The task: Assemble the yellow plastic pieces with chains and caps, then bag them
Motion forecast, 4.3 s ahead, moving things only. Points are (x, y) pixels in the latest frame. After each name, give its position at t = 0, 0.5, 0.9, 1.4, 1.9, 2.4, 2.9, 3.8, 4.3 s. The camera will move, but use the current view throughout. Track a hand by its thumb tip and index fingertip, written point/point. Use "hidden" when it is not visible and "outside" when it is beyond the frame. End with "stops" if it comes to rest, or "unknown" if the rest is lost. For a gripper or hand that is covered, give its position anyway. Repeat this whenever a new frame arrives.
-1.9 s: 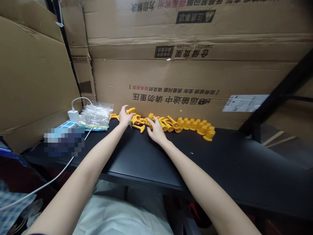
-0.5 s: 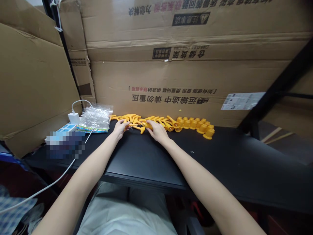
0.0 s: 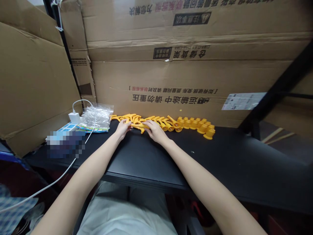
yellow T-handle with metal rod: (128, 123) (132, 123) (132, 125) (132, 124) (132, 124) (132, 123) (132, 124) (132, 124) (162, 109)
yellow tube with flared end: (144, 125) (146, 123) (146, 123) (146, 125) (146, 124) (145, 123) (145, 123) (145, 123) (171, 115)
left hand: (133, 122)/(130, 121) (135, 129)/(136, 120) (133, 128)/(134, 124) (132, 128)/(134, 124) (134, 128)/(134, 124) (135, 128)/(133, 124) (136, 127)/(133, 124) (136, 126)/(134, 124) (137, 127)/(136, 118)
right hand: (145, 128)/(141, 124) (147, 125)/(145, 120) (148, 126)/(146, 119) (148, 120)/(147, 126) (150, 118)/(151, 127) (148, 123)/(146, 122) (149, 123)/(147, 119) (148, 123)/(147, 120) (169, 118)/(173, 113)

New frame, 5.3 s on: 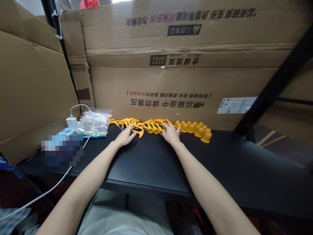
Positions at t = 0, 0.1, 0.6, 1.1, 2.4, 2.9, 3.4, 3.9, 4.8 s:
yellow T-handle with metal rod: hidden hidden hidden hidden hidden (128, 120) (126, 130) (126, 130) (128, 130)
yellow tube with flared end: hidden hidden hidden hidden hidden (161, 119) (149, 129) (147, 129) (144, 129)
left hand: (136, 133)/(136, 126) (136, 133)/(136, 127) (136, 133)/(136, 127) (136, 132)/(136, 127) (136, 130)/(137, 125) (127, 123)/(127, 121) (128, 133)/(128, 130) (129, 133)/(129, 129) (130, 132)/(131, 128)
right hand: (165, 130)/(161, 125) (164, 130)/(160, 125) (197, 129)/(204, 124) (194, 132)/(199, 131) (159, 130)/(155, 124) (157, 126)/(155, 120) (150, 132)/(146, 125) (150, 131)/(144, 128) (145, 132)/(141, 125)

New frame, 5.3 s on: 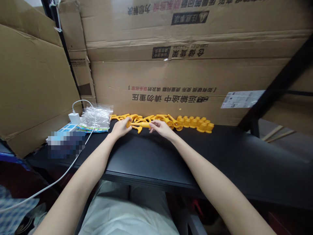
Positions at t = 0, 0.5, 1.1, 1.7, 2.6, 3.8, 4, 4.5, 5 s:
yellow T-handle with metal rod: (130, 124) (130, 124) (131, 125) (132, 125) (132, 124) (131, 124) (132, 124) (132, 125) (160, 113)
yellow tube with flared end: (146, 124) (146, 123) (146, 124) (147, 124) (147, 123) (146, 123) (146, 122) (147, 123) (166, 119)
left hand: (131, 126)/(132, 122) (132, 127)/(132, 122) (132, 127)/(132, 122) (134, 127)/(134, 122) stops
right hand: (148, 124)/(149, 126) (147, 125)/(148, 121) (147, 126)/(149, 123) (150, 118)/(151, 129) (151, 118)/(149, 128) (149, 123)/(148, 123) (150, 122)/(149, 122) (149, 122)/(150, 123) (164, 122)/(162, 116)

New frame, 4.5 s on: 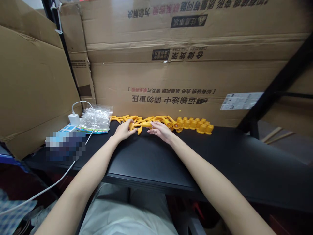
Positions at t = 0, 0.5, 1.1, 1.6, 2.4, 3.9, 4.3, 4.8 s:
yellow T-handle with metal rod: (132, 126) (160, 114) hidden hidden hidden hidden hidden hidden
yellow tube with flared end: (147, 124) (166, 121) hidden hidden hidden hidden hidden hidden
yellow plastic cap: (209, 129) (209, 129) (209, 129) (209, 129) (206, 120) (209, 130) stops
left hand: (137, 130)/(134, 123) (136, 130)/(135, 119) (135, 130)/(136, 122) (135, 130)/(136, 123) (132, 132)/(138, 129) (131, 122)/(129, 121) (133, 124)/(129, 117) (132, 127)/(133, 124)
right hand: (149, 123)/(150, 124) (163, 123)/(162, 117) (179, 121)/(179, 114) (192, 129)/(195, 129) (194, 125)/(197, 122) (146, 131)/(142, 125) (147, 129)/(144, 123) (150, 127)/(145, 122)

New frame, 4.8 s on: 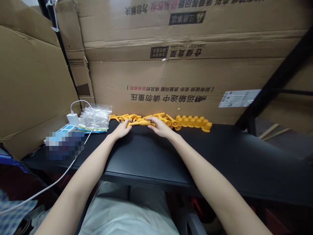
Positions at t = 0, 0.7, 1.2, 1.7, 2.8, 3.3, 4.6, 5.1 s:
right hand: (149, 126)/(144, 120) (148, 119)/(146, 121) (148, 117)/(148, 126) (148, 118)/(149, 127) (148, 122)/(146, 120) stops

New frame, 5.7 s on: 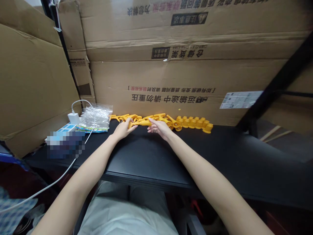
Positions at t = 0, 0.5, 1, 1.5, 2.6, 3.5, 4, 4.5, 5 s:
yellow T-handle with metal rod: (132, 124) (132, 124) (131, 124) (131, 124) (131, 124) (132, 124) (131, 124) (155, 106) hidden
yellow tube with flared end: (146, 123) (147, 123) (145, 122) (145, 122) (145, 123) (146, 123) (145, 124) (164, 114) hidden
left hand: (136, 126)/(133, 123) (137, 127)/(134, 123) (135, 125)/(133, 123) (135, 125)/(133, 123) (135, 126)/(133, 123) (136, 126)/(134, 123) (136, 126)/(133, 121) (135, 123)/(133, 116) (136, 125)/(135, 119)
right hand: (148, 119)/(149, 124) (149, 118)/(150, 126) (148, 122)/(145, 119) (147, 122)/(145, 120) (146, 118)/(147, 124) (147, 118)/(147, 123) (147, 120)/(146, 124) (161, 116)/(165, 113) (152, 124)/(151, 117)

